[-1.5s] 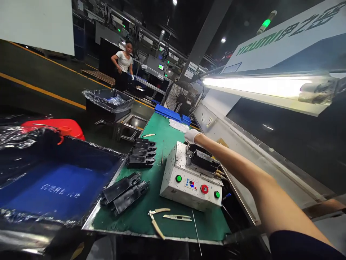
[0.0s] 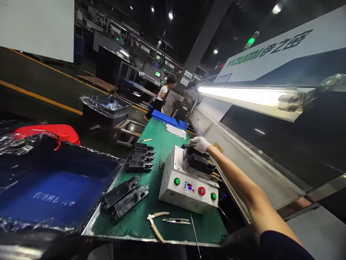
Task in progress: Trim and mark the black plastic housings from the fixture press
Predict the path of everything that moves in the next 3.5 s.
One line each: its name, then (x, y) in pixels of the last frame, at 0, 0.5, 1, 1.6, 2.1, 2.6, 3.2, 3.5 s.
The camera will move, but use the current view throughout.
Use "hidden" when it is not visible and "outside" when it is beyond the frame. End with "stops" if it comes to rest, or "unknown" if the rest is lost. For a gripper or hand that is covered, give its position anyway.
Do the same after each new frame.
silver trimming knife: (176, 220) (176, 220) (176, 220) (171, 220) outside outside outside outside
black plastic housing: (130, 201) (130, 201) (130, 201) (134, 200) (122, 221) outside outside outside
cream half-round piece: hidden hidden (205, 216) (205, 225) stops

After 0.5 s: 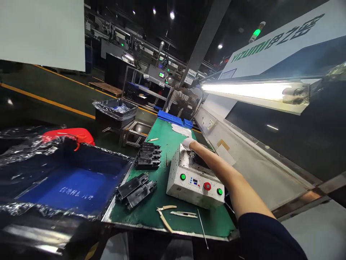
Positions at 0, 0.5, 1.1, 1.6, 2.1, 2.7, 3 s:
silver trimming knife: (184, 214) (184, 214) (179, 213) outside outside outside outside
black plastic housing: (141, 194) (141, 194) (144, 193) (135, 210) (115, 247) (118, 249) outside
cream half-round piece: hidden (211, 209) (213, 219) stops

